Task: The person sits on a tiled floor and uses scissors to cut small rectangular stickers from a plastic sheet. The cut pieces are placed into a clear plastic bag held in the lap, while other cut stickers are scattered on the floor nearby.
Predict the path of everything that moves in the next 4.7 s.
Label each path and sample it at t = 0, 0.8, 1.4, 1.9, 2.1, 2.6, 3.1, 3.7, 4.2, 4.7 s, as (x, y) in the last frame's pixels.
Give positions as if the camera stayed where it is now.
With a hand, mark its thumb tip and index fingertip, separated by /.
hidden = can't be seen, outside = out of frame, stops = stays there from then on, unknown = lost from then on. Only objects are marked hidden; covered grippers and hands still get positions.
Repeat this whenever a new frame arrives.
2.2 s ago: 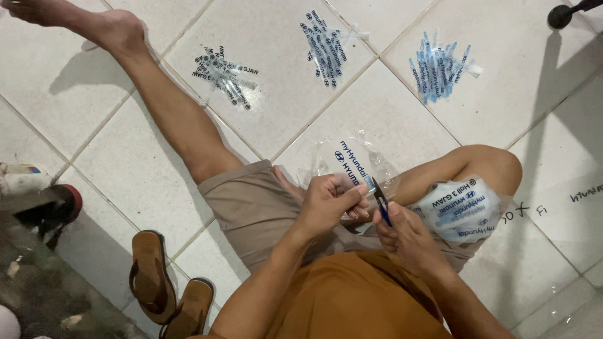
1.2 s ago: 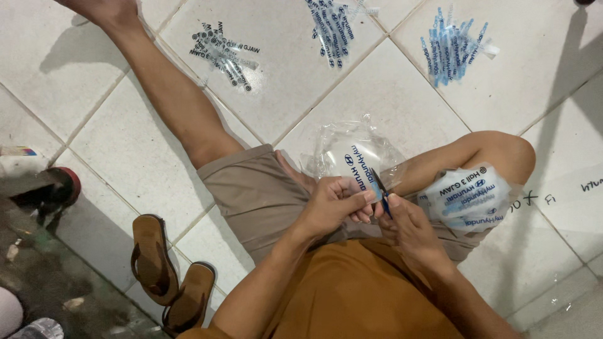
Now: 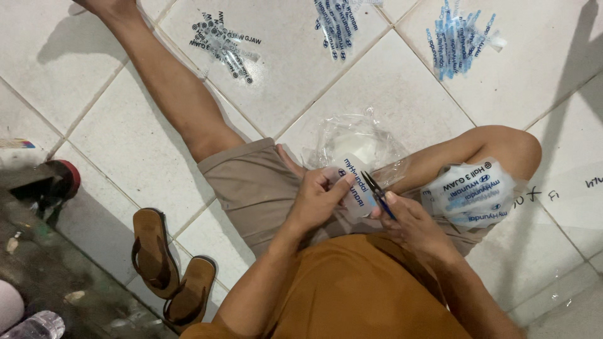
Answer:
blue thread snip scissors: (378, 194) (381, 201) (375, 186) (374, 167) (390, 149) (385, 176) (375, 191) (375, 184) (378, 186) (379, 189)
two-line Hyundai sticker sheet: (356, 186) (363, 191) (364, 200) (354, 209) (349, 189) (334, 173) (338, 168) (343, 173) stops
left hand: (351, 177)/(349, 187) (358, 181)/(354, 195) (367, 192)/(363, 202) (361, 203)/(356, 209) (313, 190)/(345, 173) (357, 172)/(300, 154) (357, 166)/(360, 179) (366, 171)/(364, 171) (363, 180)/(361, 175) (364, 187)/(357, 200)
right hand: (388, 187)/(386, 220) (386, 197)/(379, 224) (383, 189)/(360, 205) (364, 173)/(362, 182) (368, 162)/(372, 168) (394, 172)/(373, 183) (387, 187)/(365, 207) (388, 187)/(366, 207) (391, 189)/(373, 212) (392, 189)/(378, 216)

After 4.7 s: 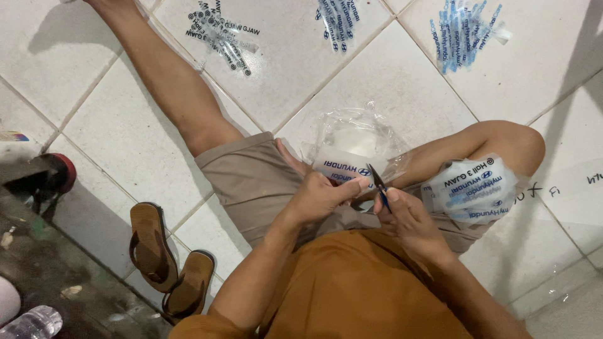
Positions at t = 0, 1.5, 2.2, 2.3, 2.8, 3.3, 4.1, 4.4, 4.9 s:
blue thread snip scissors: (379, 186) (374, 195) (375, 191) (374, 191) (375, 173) (386, 181) (383, 195) (381, 192) (386, 184)
two-line Hyundai sticker sheet: (345, 170) (349, 184) (360, 198) (360, 199) (360, 207) (357, 198) (357, 203) (360, 202) (367, 189)
left hand: (364, 184)/(356, 196) (359, 198)/(352, 202) (373, 209)/(371, 210) (371, 211)/(368, 211) (367, 222)/(362, 222) (358, 188)/(353, 197) (360, 195)/(355, 201) (361, 194)/(355, 200) (364, 179)/(363, 184)
right hand: (392, 185)/(378, 213) (386, 191)/(380, 221) (376, 181)/(364, 215) (378, 185)/(371, 216) (362, 181)/(365, 193) (394, 175)/(379, 199) (396, 186)/(387, 219) (396, 186)/(384, 217) (372, 195)/(376, 204)

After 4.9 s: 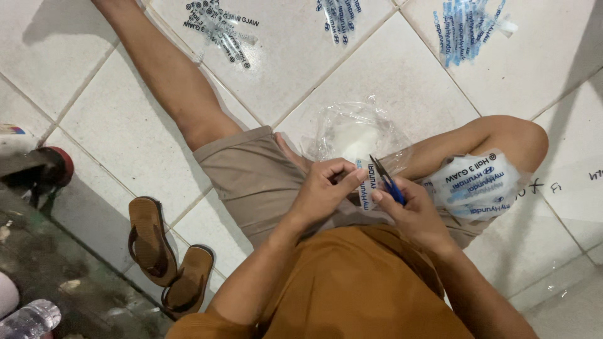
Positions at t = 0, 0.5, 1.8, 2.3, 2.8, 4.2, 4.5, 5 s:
blue thread snip scissors: (387, 180) (389, 184) (378, 190) (379, 193) (379, 181) outside (532, 4) (596, 160)
two-line Hyundai sticker sheet: (367, 185) (348, 158) (355, 164) (364, 171) (371, 173) (354, 23) (437, 23) hidden
left hand: (365, 174)/(363, 179) (352, 173)/(349, 180) (360, 175)/(356, 184) (373, 186)/(369, 193) (376, 189)/(373, 195) (356, 19)/(353, 27) (436, 33)/(423, 43) (469, 41)/(449, 54)
right hand: (373, 190)/(377, 199) (404, 182)/(385, 208) (392, 189)/(381, 217) (390, 185)/(375, 215) (393, 177)/(380, 207) outside/(354, 22) outside/(497, 28) (601, 160)/(568, 170)

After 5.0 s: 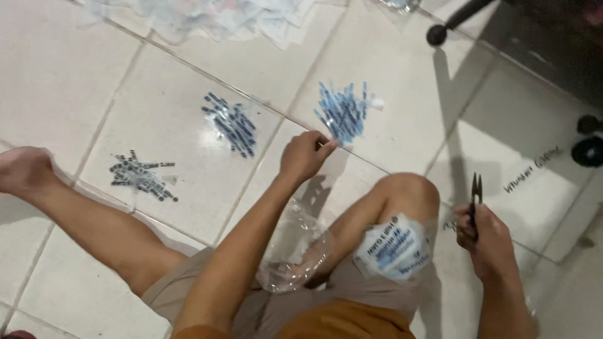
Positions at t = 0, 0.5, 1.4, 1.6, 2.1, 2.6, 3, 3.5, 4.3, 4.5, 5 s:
blue thread snip scissors: (475, 204) (444, 232) (398, 200) (376, 207) (333, 270) (326, 266) (328, 260) (327, 257) (328, 256) (324, 258) (322, 267)
three-line Hyundai Hall 3 sticker sheet: (392, 247) (395, 249) (367, 264) (338, 262) (279, 240) (288, 246) (288, 251) (289, 254) (284, 256) (279, 256) (268, 268)
left hand: (336, 142)/(327, 153) (390, 262)/(377, 227) (379, 298)/(370, 302) (353, 284)/(353, 297) (299, 255)/(295, 239) (311, 256)/(309, 249) (312, 255)/(310, 260) (318, 263)/(322, 284) (308, 270)/(295, 257) (305, 268)/(292, 265) (299, 270)/(294, 274)
right hand: (478, 205)/(460, 217) (420, 236)/(426, 236) (377, 227)/(382, 221) (369, 220)/(363, 210) (344, 273)/(327, 283) (336, 271)/(319, 284) (339, 264)/(320, 279) (338, 260)/(320, 277) (339, 259)/(325, 277) (336, 260)/(322, 277) (334, 268)/(321, 291)

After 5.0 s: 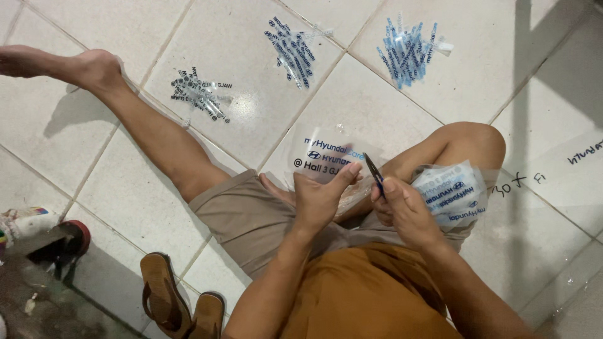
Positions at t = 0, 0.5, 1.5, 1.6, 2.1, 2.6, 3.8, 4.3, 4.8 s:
blue thread snip scissors: (376, 176) (373, 187) (364, 194) (363, 194) (354, 190) (336, 182) (361, 205) (356, 207) (354, 207)
three-line Hyundai Hall 3 sticker sheet: (329, 159) (329, 167) (333, 182) (333, 183) (335, 193) (330, 199) (316, 211) (319, 215) (321, 214)
left hand: (364, 157)/(357, 163) (355, 182)/(351, 175) (352, 206)/(347, 207) (354, 209)/(348, 208) (355, 220)/(351, 215) (347, 226)/(343, 221) (330, 207)/(322, 221) (333, 216)/(328, 227) (334, 216)/(328, 226)
right hand: (389, 177)/(370, 200) (387, 188)/(374, 211) (375, 195)/(363, 216) (373, 194)/(363, 217) (364, 191)/(361, 219) (339, 181)/(332, 208) (373, 196)/(372, 229) (364, 197)/(365, 227) (361, 199)/(362, 230)

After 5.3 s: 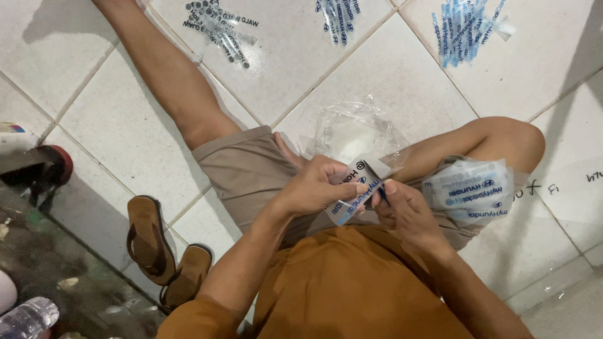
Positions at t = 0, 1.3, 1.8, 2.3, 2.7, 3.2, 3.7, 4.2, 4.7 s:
blue thread snip scissors: (378, 181) (379, 158) (386, 149) (379, 163) (380, 168) (378, 178) (376, 181) (371, 173) (367, 164)
three-line Hyundai Hall 3 sticker sheet: (357, 190) (346, 182) (336, 151) (339, 152) (339, 153) (341, 159) (347, 166) (353, 177) (353, 184)
left hand: (373, 196)/(364, 205) (351, 182)/(348, 189) (349, 166)/(354, 157) (358, 159)/(355, 150) (353, 165)/(351, 160) (353, 170)/(352, 169) (358, 182)/(356, 182) (368, 193)/(362, 192) (365, 199)/(361, 199)
right hand: (389, 179)/(372, 205) (365, 166)/(369, 173) (396, 151)/(367, 161) (397, 165)/(366, 182) (396, 168)/(374, 189) (393, 175)/(379, 201) (388, 178)/(370, 201) (383, 173)/(371, 198) (373, 164)/(362, 188)

